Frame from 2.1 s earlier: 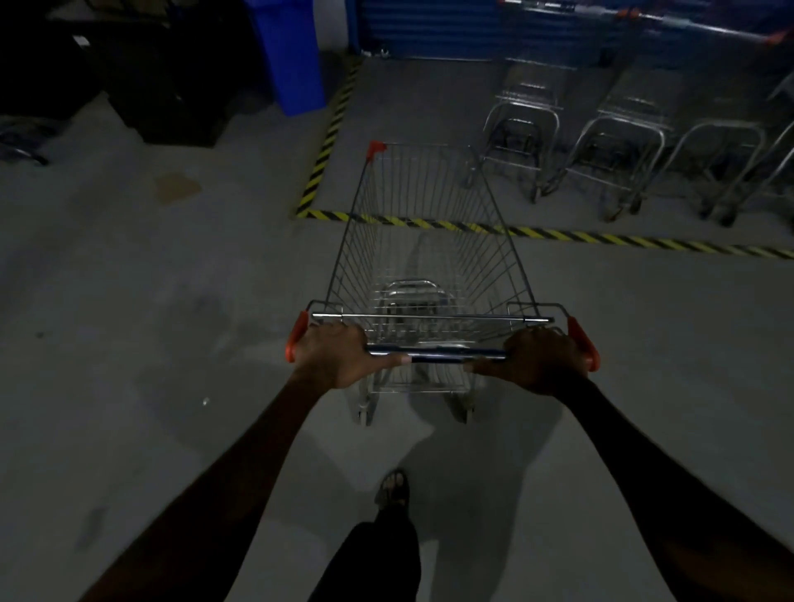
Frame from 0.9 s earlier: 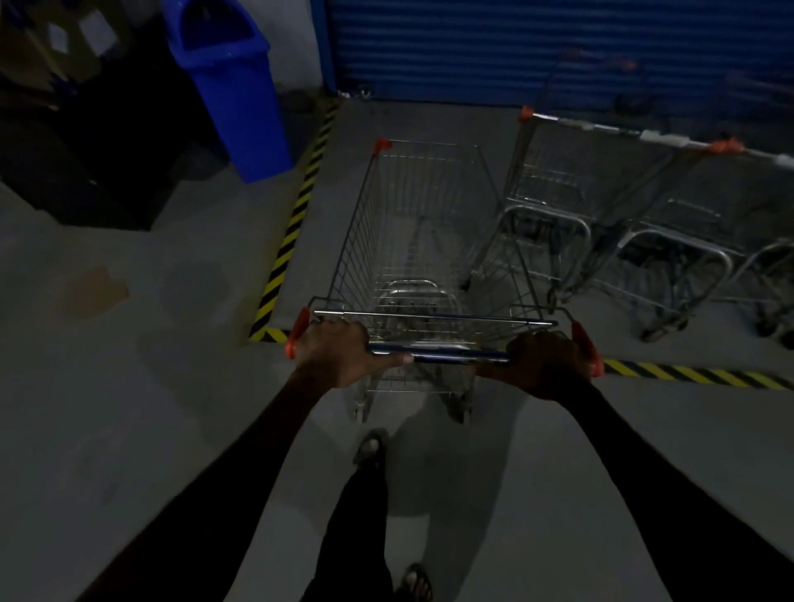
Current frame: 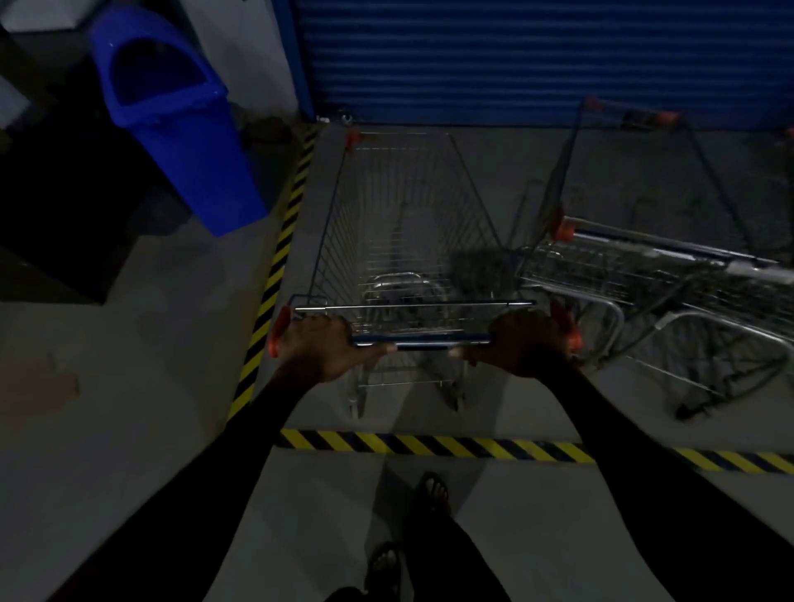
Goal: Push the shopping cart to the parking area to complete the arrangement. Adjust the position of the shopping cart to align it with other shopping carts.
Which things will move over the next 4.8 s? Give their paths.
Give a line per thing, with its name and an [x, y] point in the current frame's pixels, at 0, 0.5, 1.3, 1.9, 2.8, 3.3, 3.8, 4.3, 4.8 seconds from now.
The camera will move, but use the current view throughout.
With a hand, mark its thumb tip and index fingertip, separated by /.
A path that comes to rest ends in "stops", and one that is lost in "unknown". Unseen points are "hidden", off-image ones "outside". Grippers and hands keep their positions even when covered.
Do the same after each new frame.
wire shopping cart with one orange front corner: [404, 254] [396, 227] [396, 232] [396, 232] [396, 232] [396, 232] [396, 232] [396, 232] [394, 220]
left hand: [396, 345]/[340, 359] [389, 286]/[344, 302] [410, 302]/[407, 299] [660, 470]/[656, 455] outside [545, 511]/[542, 483] [366, 410]/[373, 395] [379, 322]/[379, 316] [396, 280]/[353, 294]
right hand: [455, 352]/[506, 357] [442, 288]/[485, 306] [470, 318]/[494, 301] [728, 528]/[770, 529] outside [665, 543]/[656, 507] [468, 421]/[480, 404] [478, 331]/[483, 320] [456, 273]/[483, 286]

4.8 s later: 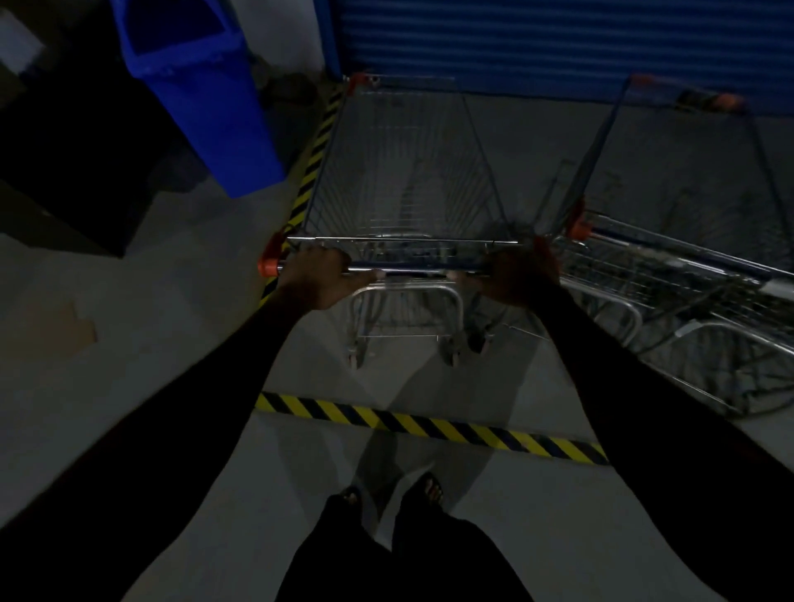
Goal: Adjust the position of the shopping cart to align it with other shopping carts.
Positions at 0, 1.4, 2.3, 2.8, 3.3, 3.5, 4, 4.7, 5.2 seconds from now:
wire shopping cart with one orange front corner: [403, 199] [347, 318] [318, 284] [312, 236] [314, 240] [314, 240] [314, 238] [310, 249] [310, 249]
left hand: [383, 272]/[341, 280] [190, 541]/[161, 505] [159, 465]/[134, 439] [191, 355]/[170, 331] [169, 356]/[159, 337] [179, 350]/[149, 343] [173, 347]/[172, 314] [276, 494]/[288, 456] outside/[498, 568]
right hand: [448, 269]/[481, 283] [263, 567]/[348, 578] [227, 473]/[309, 483] [235, 364]/[321, 382] [239, 358]/[316, 380] [234, 359]/[310, 383] [282, 363]/[313, 337] [329, 551]/[363, 535] outside

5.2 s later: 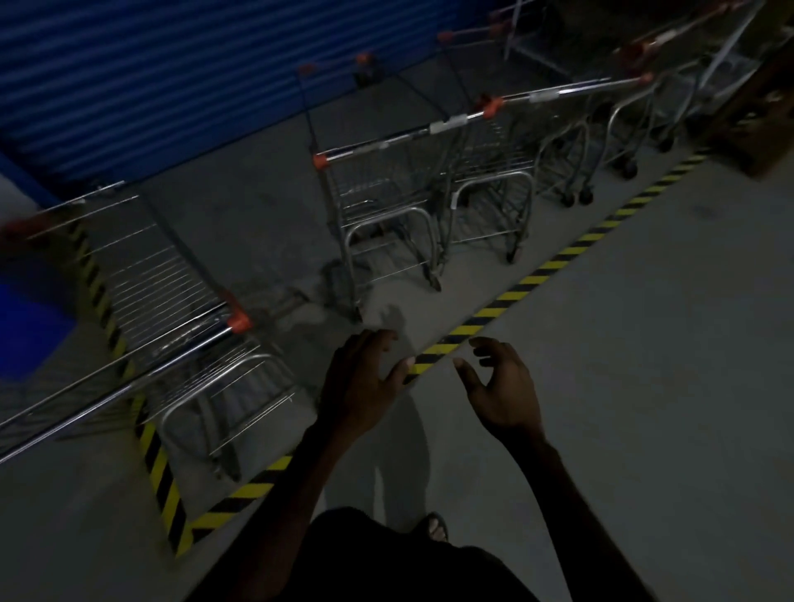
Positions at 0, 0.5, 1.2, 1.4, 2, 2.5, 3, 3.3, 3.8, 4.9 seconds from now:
wire shopping cart with white label right of handle centre: [378, 161] [378, 161] [378, 161] [378, 161] [372, 143] [380, 168] [388, 204] [390, 234] [402, 271] [358, 232]
left hand: [408, 356]/[397, 340] [438, 270]/[430, 259] [411, 182]/[401, 182] [395, 148]/[385, 145] [402, 128]/[376, 152] [429, 162]/[391, 190] [453, 230]/[411, 268] [477, 272]/[425, 305] [528, 342]/[470, 381] [405, 291]/[360, 320]
right hand: [458, 356]/[472, 342] [480, 262]/[489, 253] [454, 188]/[460, 181] [449, 151]/[454, 141] [438, 121]/[447, 133] [467, 143]/[476, 156] [493, 209]/[522, 210] [512, 250]/[538, 249] [560, 306]/[572, 297] [452, 262]/[486, 256]

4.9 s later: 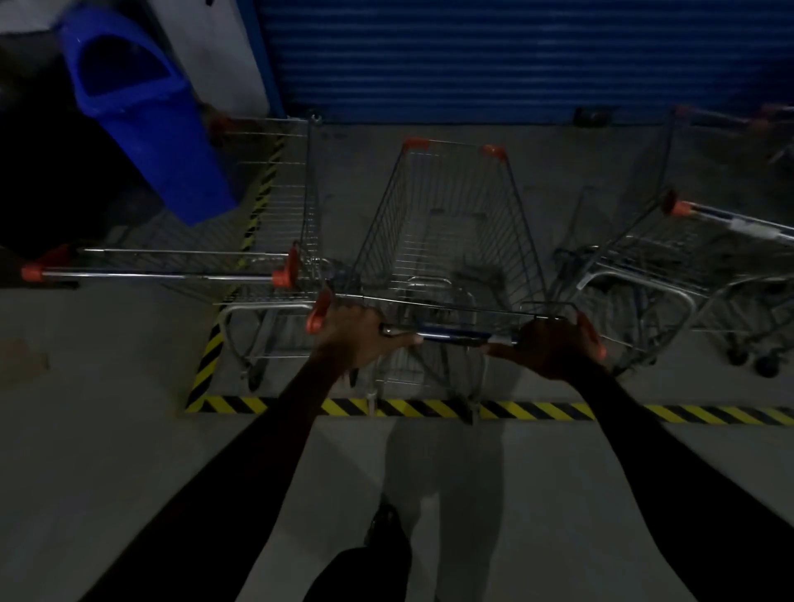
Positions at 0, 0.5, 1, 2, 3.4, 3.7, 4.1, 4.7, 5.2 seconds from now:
wire shopping cart with white label right of handle centre: [449, 258] [442, 229] [432, 225] [423, 227] [425, 237] stops
wire shopping cart with blue handle and white label on left: [707, 236] [707, 236] [707, 236] [707, 236] [707, 236] [707, 236] [707, 236] [723, 209] [723, 233]
left hand: [421, 341]/[374, 338] [414, 292]/[376, 291] [413, 287]/[374, 291] [420, 292]/[405, 280] outside outside outside [787, 227]/[713, 229] outside/[744, 288]
right hand: [485, 344]/[533, 360] [474, 294]/[520, 311] [469, 288]/[515, 307] [511, 288]/[525, 279] outside outside outside outside outside

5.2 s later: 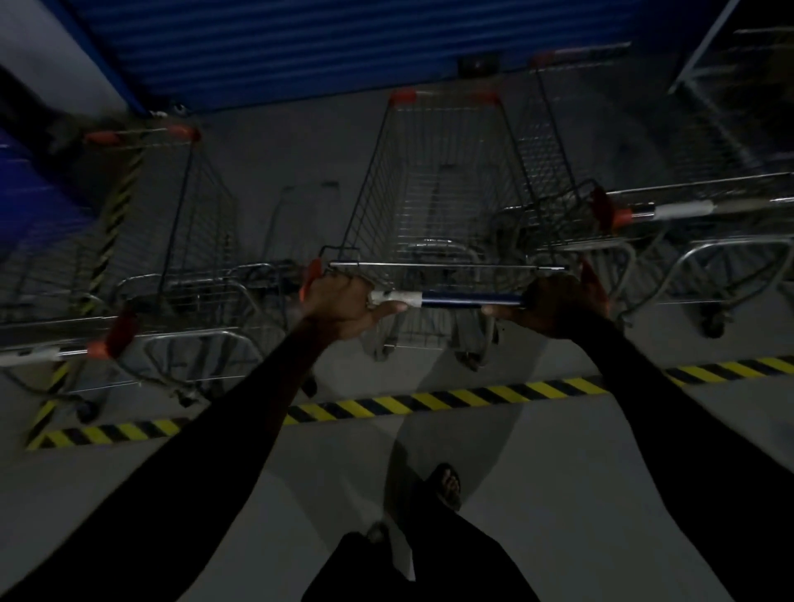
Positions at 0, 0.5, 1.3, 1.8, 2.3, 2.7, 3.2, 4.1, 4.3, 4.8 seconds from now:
wire shopping cart with blue handle and white label on left: [444, 221] [450, 296] [452, 405] [410, 433] [371, 320] [354, 267] [345, 244] [340, 235] [340, 235] [321, 248]
left hand: [403, 306]/[357, 309] [405, 456]/[346, 446] outside outside [279, 532]/[242, 502] [247, 407]/[203, 411] [243, 361]/[203, 370] [245, 349]/[230, 330] [250, 352]/[236, 332] [383, 432]/[380, 405]
right hand: [489, 309]/[543, 325] [503, 456]/[571, 467] outside outside [367, 551]/[450, 521] [323, 412]/[399, 416] [324, 355]/[391, 372] [315, 347]/[369, 342] [347, 341]/[382, 312] [445, 461]/[474, 439]

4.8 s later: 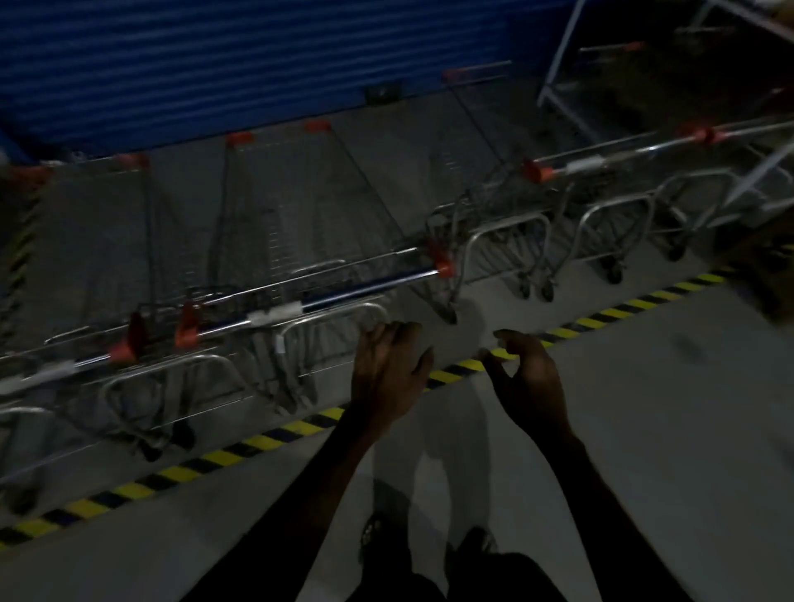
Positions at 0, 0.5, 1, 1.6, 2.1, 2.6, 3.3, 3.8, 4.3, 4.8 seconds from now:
wire shopping cart with worn taped handle: [527, 168] [527, 168] [527, 168] [524, 158] [508, 162] [504, 166] [519, 208] [533, 247] [552, 292] [547, 292]
left hand: [426, 350]/[414, 336] [626, 343]/[605, 329] [705, 273]/[682, 263] [639, 162]/[623, 158] [633, 149]/[584, 173] [637, 166]/[592, 179] [666, 246]/[620, 272] [707, 333]/[652, 353] [790, 426]/[708, 445] [747, 427]/[698, 457]
right hand: [483, 354]/[496, 340] [666, 364]/[666, 361] [743, 292]/[735, 293] [690, 174]/[692, 164] [658, 143]/[644, 153] [677, 152]/[690, 161] [714, 235]/[722, 243] [759, 318]/[767, 310] outside outside

